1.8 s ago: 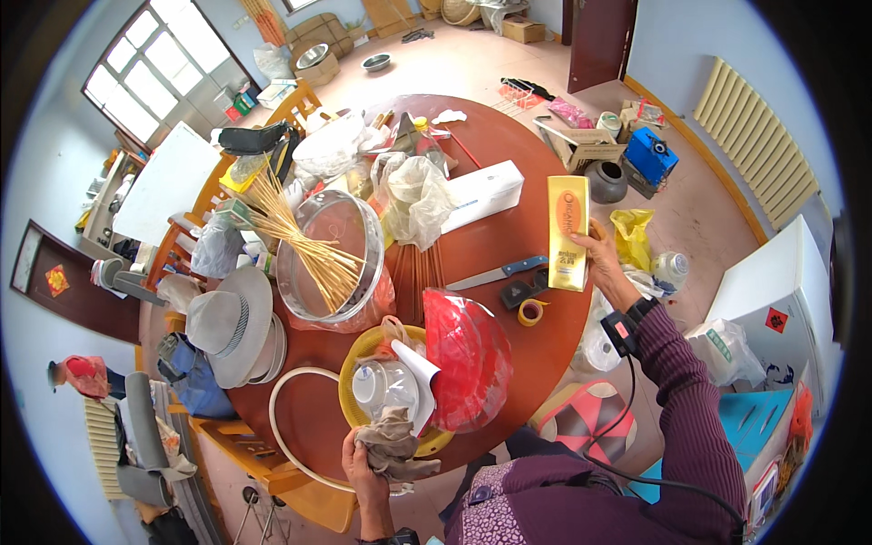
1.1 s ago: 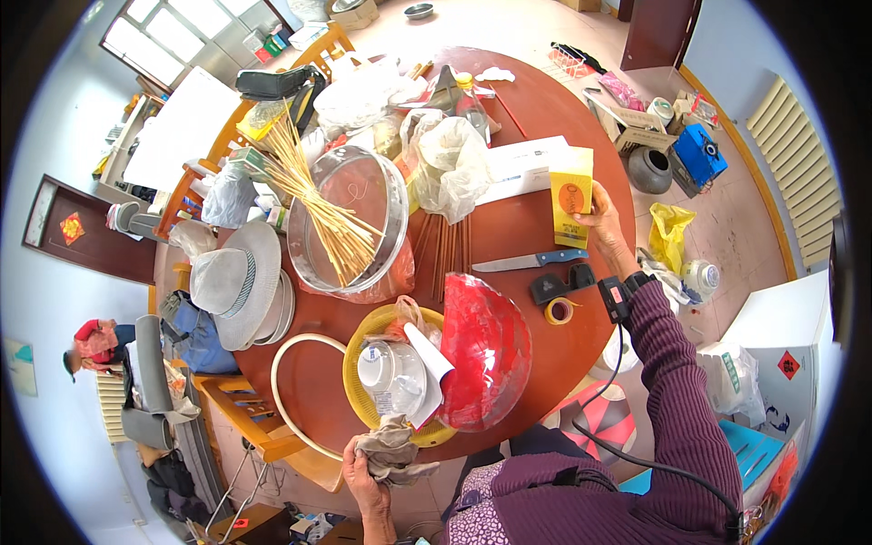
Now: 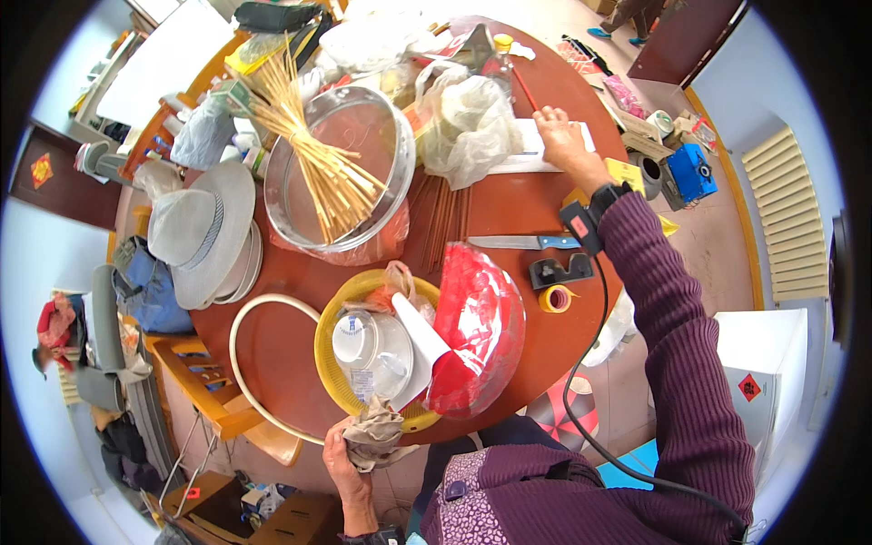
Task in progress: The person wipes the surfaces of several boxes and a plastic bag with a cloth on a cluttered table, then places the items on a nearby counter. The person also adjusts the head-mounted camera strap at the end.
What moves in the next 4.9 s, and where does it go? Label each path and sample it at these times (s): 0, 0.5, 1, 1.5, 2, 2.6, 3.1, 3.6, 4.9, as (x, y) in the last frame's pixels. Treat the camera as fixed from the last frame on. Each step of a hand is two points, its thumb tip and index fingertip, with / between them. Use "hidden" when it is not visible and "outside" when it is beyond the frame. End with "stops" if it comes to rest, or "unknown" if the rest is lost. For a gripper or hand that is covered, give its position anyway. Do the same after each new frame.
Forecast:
white nitrile glove box: (537, 147) (539, 152) (559, 138) (596, 106) (598, 123) (591, 389) (580, 449) (603, 449) (567, 391)
grey-beige cloth: (373, 433) (372, 456) (375, 447) (388, 434) (408, 435) (479, 428) hidden hidden (676, 471)
left hand: (338, 433)/(352, 423) (341, 461)/(347, 448) (345, 452)/(351, 440) (356, 435)/(372, 434) (381, 434)/(397, 429) (441, 375)/(497, 374) (512, 423)/(553, 418) (555, 421)/(584, 415) (522, 391)/(555, 375)
right hand: (550, 141)/(537, 118) (547, 154)/(531, 121) (565, 144)/(544, 110) (616, 120)/(593, 74) (649, 143)/(625, 82) (647, 375)/(647, 346) (619, 481)/(595, 492) (618, 493)/(594, 495) (687, 480)/(713, 461)

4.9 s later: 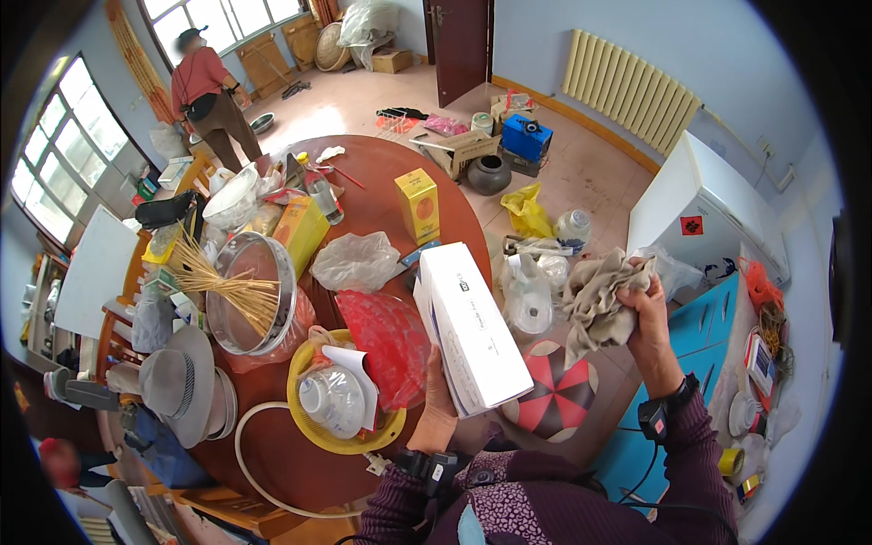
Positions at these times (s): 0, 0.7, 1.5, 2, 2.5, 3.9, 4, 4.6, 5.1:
white nitrile glove box: (471, 328) (510, 356) (511, 354) (510, 355) (514, 357) (478, 325) (476, 322) (505, 344) (491, 312)
grey-beige cloth: (601, 300) (512, 287) (507, 283) (487, 282) (475, 363) (495, 404) (497, 398) (471, 325) (489, 394)
left hand: (430, 345)/(462, 329) (479, 359)/(501, 351) (498, 360)/(470, 327) (498, 361)/(472, 330) (504, 364)/(472, 331) (443, 336)/(443, 319) (444, 334)/(441, 315) (464, 345)/(469, 328) (459, 339)/(486, 318)
right hand: (618, 295)/(625, 265) (515, 310)/(508, 275) (529, 306)/(508, 294) (510, 304)/(491, 293) (502, 364)/(480, 364) (527, 411)/(504, 412) (528, 402)/(504, 402) (496, 334)/(476, 330) (516, 404)/(500, 400)

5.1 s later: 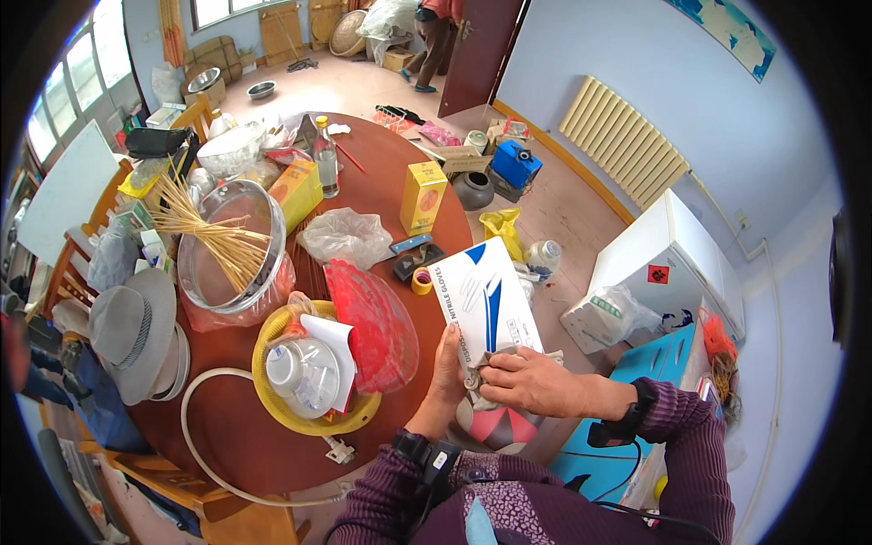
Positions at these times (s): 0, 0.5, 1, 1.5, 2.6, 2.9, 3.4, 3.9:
white nitrile glove box: (485, 307) (462, 300) (500, 334) (499, 342) (473, 307) (424, 304) (447, 343) (435, 341)
grey-beige cloth: (480, 383) (529, 365) (489, 290) (463, 318) (487, 389) (544, 364) (508, 359) (473, 385)
left hand: (452, 327)/(476, 313) (438, 316)/(444, 300) (473, 335)/(469, 315) (454, 332)/(476, 319) (421, 314)/(444, 295) (359, 308)/(394, 285) (401, 331)/(421, 327) (394, 334)/(440, 328)
right hand: (505, 396)/(490, 389) (554, 383)/(534, 374) (515, 308)/(495, 296) (483, 339)/(465, 328) (517, 407)/(498, 400) (541, 373)/(531, 353) (497, 358)/(488, 339) (505, 401)/(481, 384)

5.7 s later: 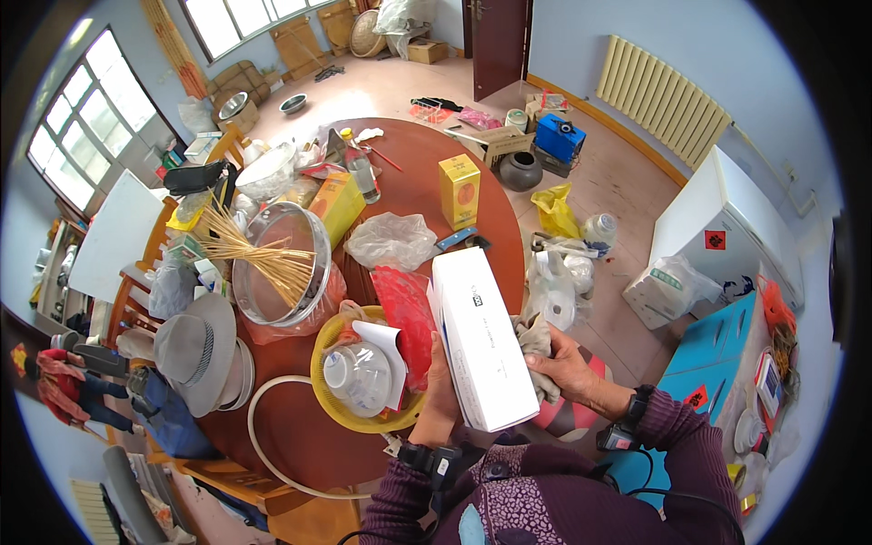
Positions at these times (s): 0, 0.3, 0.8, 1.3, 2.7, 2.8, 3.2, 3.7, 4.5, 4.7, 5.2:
white nitrile glove box: (482, 338) (483, 339) (464, 347) (464, 358) (463, 362) (459, 355) (433, 338) (424, 316) (390, 333) (400, 337) (429, 372)
grey-beige cloth: (535, 352) (534, 353) (512, 358) (501, 359) (463, 299) (455, 332) (461, 402) (427, 382) (528, 331) (453, 365) (462, 293)
left hand: (435, 332)/(472, 320) (443, 329)/(449, 311) (437, 343)/(462, 329) (418, 359)/(459, 347) (427, 366)/(452, 346) (412, 352)/(443, 333) (386, 347)/(414, 323) (389, 347)/(430, 326) (352, 335)/(386, 310) (361, 349)/(396, 327) (383, 379)/(426, 366)
right hand: (528, 354)/(521, 327) (520, 358)/(516, 329) (499, 370)/(493, 338) (497, 377)/(484, 346) (474, 318)/(466, 277) (471, 349)/(456, 312) (494, 414)/(468, 390) (468, 392)/(439, 384) (530, 348)/(527, 316) (487, 393)/(470, 367) (472, 309)/(472, 276)

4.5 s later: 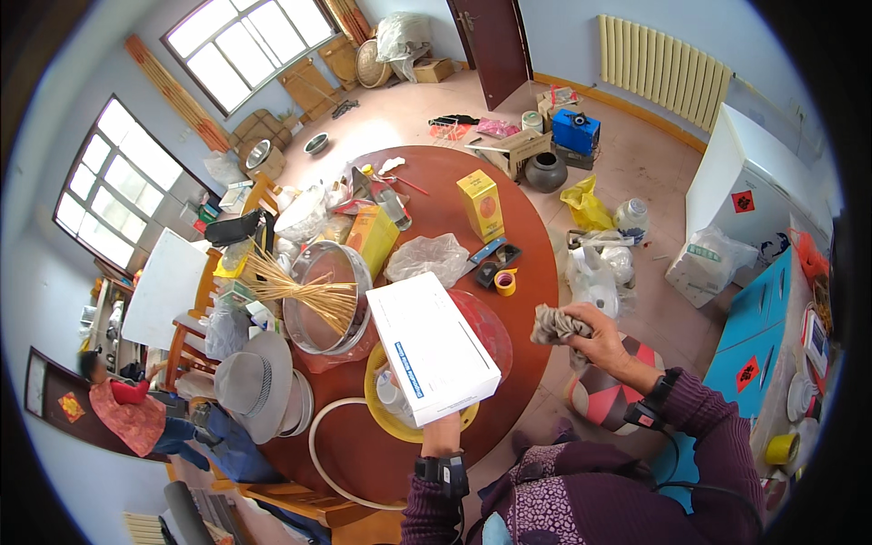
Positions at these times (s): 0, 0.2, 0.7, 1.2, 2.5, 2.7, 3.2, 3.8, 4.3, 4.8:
white nitrile glove box: (432, 347) (441, 350) (471, 379) (464, 365) (439, 361) (445, 357) (475, 381) (463, 368) (451, 364) (476, 376)
grey-beige cloth: (559, 328) (487, 369) (491, 301) (532, 378) (539, 327) (483, 393) (488, 299) (521, 311) (552, 337) (485, 322)
left hand: (397, 353)/(426, 326) (406, 364)/(437, 341) (428, 390)/(468, 374) (435, 379)/(465, 364) (399, 377)/(427, 359) (412, 374)/(450, 357) (437, 385)/(472, 375) (426, 386)/(452, 369) (453, 392)/(405, 354) (481, 407)/(436, 372)
right hand: (563, 345)/(555, 314) (522, 391)/(501, 368) (502, 315)/(496, 284) (517, 361)/(492, 352) (543, 337)/(527, 301) (512, 417)/(490, 400) (498, 311)/(490, 282) (528, 309)/(518, 288) (555, 333)/(544, 319) (503, 353)/(488, 328)

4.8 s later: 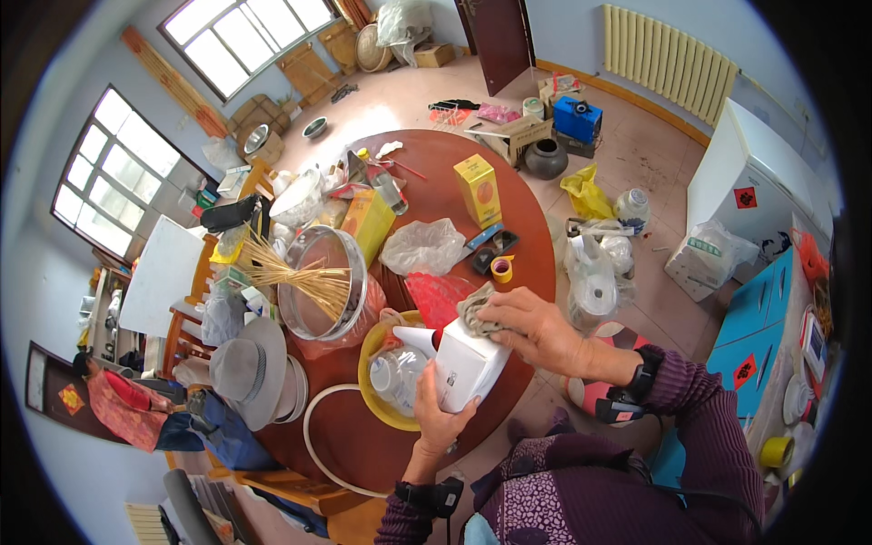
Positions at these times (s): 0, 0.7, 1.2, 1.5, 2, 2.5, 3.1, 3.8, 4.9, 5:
white nitrile glove box: (470, 365) (477, 363) (468, 372) (475, 361) (472, 359) (458, 354) (445, 349) (483, 364) stops
grey-beige cloth: (478, 311) (477, 306) (477, 317) (516, 284) (503, 308) (475, 276) (524, 322) (483, 301) (526, 322) (530, 325)
left hand: (475, 397)/(429, 361) (480, 393)/(441, 351) (479, 390)/(444, 350) (467, 402)/(426, 361) (465, 404)/(421, 363) (461, 389)/(414, 352) (446, 392)/(399, 347) (481, 394)/(439, 351) (475, 409)/(437, 365) (471, 408)/(432, 366)
right hand: (497, 343)/(482, 317) (502, 339)/(489, 314) (501, 367)/(479, 354) (526, 287)/(514, 267) (512, 316)/(496, 299) (503, 317)/(484, 295) (527, 304)/(520, 295) (500, 320)/(485, 294) (519, 309)/(511, 304) (524, 310)/(517, 305)

